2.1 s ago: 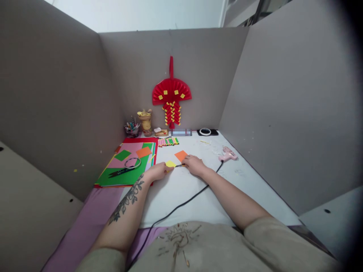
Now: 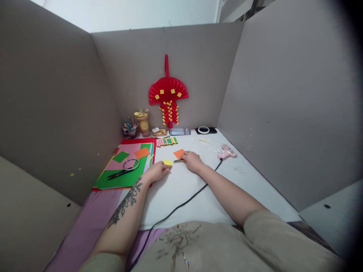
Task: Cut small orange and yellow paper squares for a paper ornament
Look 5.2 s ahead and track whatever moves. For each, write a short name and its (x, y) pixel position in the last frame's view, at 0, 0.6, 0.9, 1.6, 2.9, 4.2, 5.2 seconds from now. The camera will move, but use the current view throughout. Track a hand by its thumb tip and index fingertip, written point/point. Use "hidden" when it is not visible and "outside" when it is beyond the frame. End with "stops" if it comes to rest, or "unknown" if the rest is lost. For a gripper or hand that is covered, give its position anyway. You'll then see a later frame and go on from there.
orange paper square: (179, 154) (179, 154) (179, 154) (179, 154) (179, 154) (176, 161) (177, 166)
yellow and black craft knife: (186, 159) (186, 158) (185, 159) (185, 159) (185, 160) hidden (200, 154)
right hand: (184, 159)/(181, 160) (182, 159)/(180, 160) (182, 160)/(180, 161) (182, 160)/(180, 162) (181, 162)/(179, 163) (178, 170)/(175, 170) (178, 166)/(176, 156)

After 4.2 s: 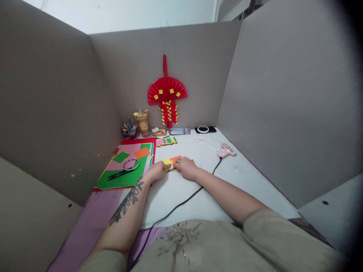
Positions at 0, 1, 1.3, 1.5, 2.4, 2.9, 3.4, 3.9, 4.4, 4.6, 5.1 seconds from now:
orange paper square: (176, 161) (177, 166) (179, 165) (179, 162) (187, 156) (181, 156) stops
thin yellow paper strip: hidden hidden hidden hidden hidden (172, 162) (152, 155) (153, 159) (161, 155) (177, 159) (185, 151)
left hand: (165, 169)/(171, 167) (167, 169)/(166, 169) (166, 169)/(166, 169) (167, 169)/(167, 170) (170, 167)/(170, 168) (170, 164)/(171, 166) (148, 158)/(148, 160) (148, 160)/(147, 161) (157, 158)/(157, 159) (169, 162)/(169, 163) (174, 175)/(176, 170)
right hand: (178, 169)/(175, 170) (178, 165)/(176, 156) (177, 167)/(179, 162) (181, 163)/(180, 161) (175, 164)/(174, 163) (176, 158)/(175, 160) (177, 159)/(174, 159) (177, 161)/(174, 160) (180, 157)/(178, 152) (175, 162)/(174, 156) (187, 151)/(187, 152)

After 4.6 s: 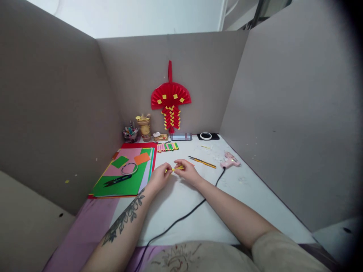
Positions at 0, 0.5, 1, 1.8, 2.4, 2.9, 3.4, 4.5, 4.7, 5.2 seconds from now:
yellow paper square: (174, 172) (169, 170) (169, 172) (166, 167) (145, 167) stops
orange paper square: (184, 168) (184, 168) (184, 168) (184, 168) (184, 168) (178, 175) (178, 173) stops
thin yellow paper strip: (178, 168) (187, 159) (188, 158) (186, 158) (180, 164) (187, 169) (186, 160) (177, 167) stops
left hand: (170, 171)/(170, 171) (175, 184)/(177, 179) (166, 176)/(169, 172) (164, 171)/(164, 164) (164, 167)/(165, 165) (174, 179)/(175, 169) (180, 184)/(182, 180) (171, 169)/(170, 172) stops
right hand: (176, 170)/(175, 164) (189, 159)/(189, 160) (190, 158)/(191, 161) (189, 159)/(189, 161) (182, 163)/(184, 167) (187, 163)/(190, 166) (187, 160)/(190, 162) (181, 169)/(180, 168) (182, 168)/(182, 165) (182, 168)/(183, 165)

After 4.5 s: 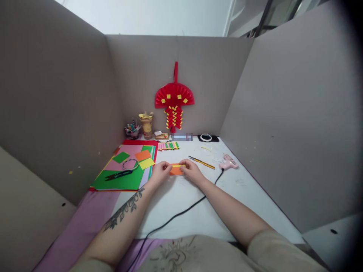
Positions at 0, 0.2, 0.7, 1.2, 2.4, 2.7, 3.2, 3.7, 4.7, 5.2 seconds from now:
thin yellow paper strip: (178, 165) (176, 165) (176, 165) (175, 165) (172, 160) stops
thin roll of tape: (130, 165) (130, 165) (130, 165) (130, 165) (130, 165) (130, 165) (130, 165) (130, 165) (126, 158) (176, 162)
left hand: (171, 167)/(170, 170) (171, 166)/(168, 170) (170, 165)/(168, 169) (170, 166)/(168, 169) (166, 165)/(166, 167) (167, 164)/(167, 167) (177, 183)/(178, 176) (178, 182)/(178, 176) unknown
right hand: (181, 167)/(180, 166) (182, 166)/(182, 163) (182, 166)/(183, 163) (182, 165)/(183, 163) (175, 155)/(175, 156) (175, 155)/(175, 156) (183, 150)/(181, 151) (207, 140)/(205, 140) (135, 159)/(134, 160) (182, 164)/(179, 165)

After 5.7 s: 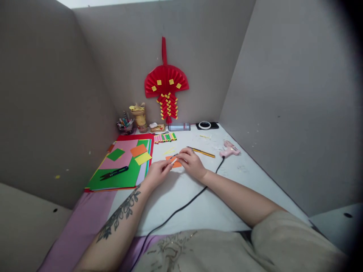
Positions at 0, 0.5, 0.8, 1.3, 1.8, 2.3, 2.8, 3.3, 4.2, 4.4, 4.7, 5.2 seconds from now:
thin roll of tape: (175, 160) (175, 161) (175, 160) (170, 157) (165, 153) (158, 152) (143, 156) stops
left hand: (172, 164)/(174, 166) (175, 166)/(175, 172) (175, 166)/(176, 171) (168, 163)/(171, 165) (166, 160)/(169, 161) (158, 154)/(159, 154) (165, 163)/(166, 159) (179, 174)/(181, 170) (171, 166)/(169, 157) (165, 162)/(164, 154) (172, 161)/(173, 157) (174, 162)/(175, 165)
right hand: (180, 159)/(175, 157) (181, 161)/(177, 159) (181, 160)/(178, 160) (184, 158)/(182, 159) (184, 159)/(182, 160) (185, 157)/(184, 159) (183, 160)/(181, 151) (184, 154)/(184, 154) (183, 154)/(184, 154) (185, 153)/(187, 155) (183, 159)/(186, 159) (184, 158)/(185, 157)

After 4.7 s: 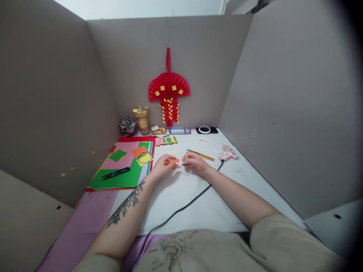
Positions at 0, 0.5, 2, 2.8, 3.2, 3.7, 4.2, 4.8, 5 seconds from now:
small piece of white tape: (183, 164) (183, 164) (175, 164) stops
left hand: (173, 163)/(174, 159) (175, 164)/(175, 166) (168, 167)/(170, 167) (168, 169)/(171, 169) stops
right hand: (184, 161)/(187, 161) (184, 160)/(186, 159) (177, 162)/(180, 162) (173, 167)/(176, 166) (173, 167)/(175, 166) (173, 167)/(176, 166) (174, 167)/(176, 166) (176, 163)/(177, 166) (177, 162)/(177, 164)

